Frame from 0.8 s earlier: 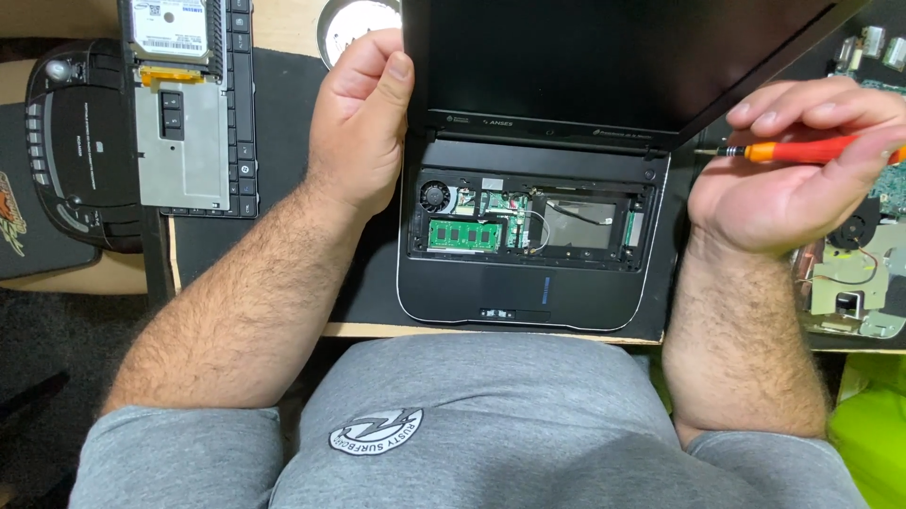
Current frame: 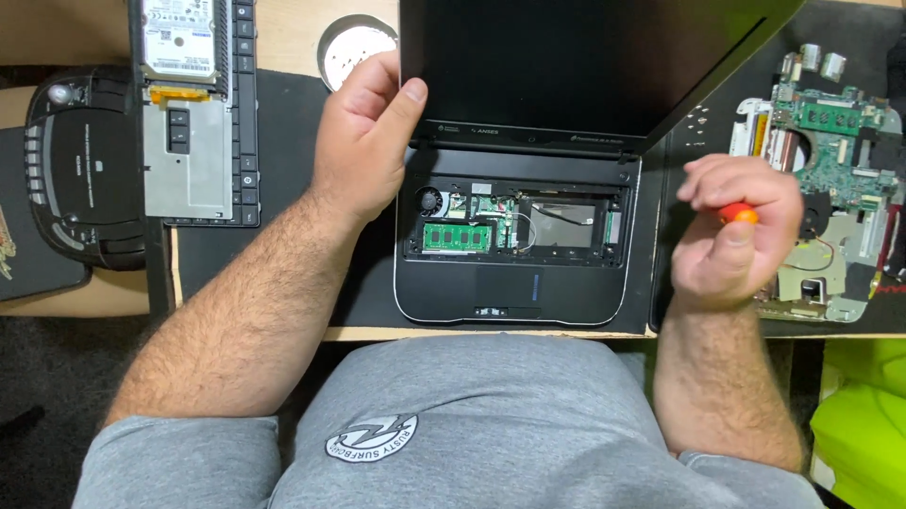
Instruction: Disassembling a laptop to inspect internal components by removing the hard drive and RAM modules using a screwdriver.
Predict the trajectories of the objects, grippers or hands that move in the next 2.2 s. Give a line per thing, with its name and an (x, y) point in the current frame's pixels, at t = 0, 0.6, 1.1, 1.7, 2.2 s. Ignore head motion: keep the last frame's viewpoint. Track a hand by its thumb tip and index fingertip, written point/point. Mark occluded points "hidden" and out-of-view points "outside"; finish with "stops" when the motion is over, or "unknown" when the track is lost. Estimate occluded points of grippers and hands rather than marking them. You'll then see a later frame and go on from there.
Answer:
red and orange screwdriver: (735, 213) (608, 215) (610, 214) (618, 207) (698, 211)
left hand: (417, 83)/(433, 75) (410, 92)/(430, 84) (410, 92)/(424, 85) (406, 76)/(436, 68) (426, 101)/(417, 48)
right hand: (741, 223)/(713, 198) (652, 253)/(614, 209) (653, 242)/(617, 207) (674, 235)/(623, 193) (668, 234)/(682, 215)

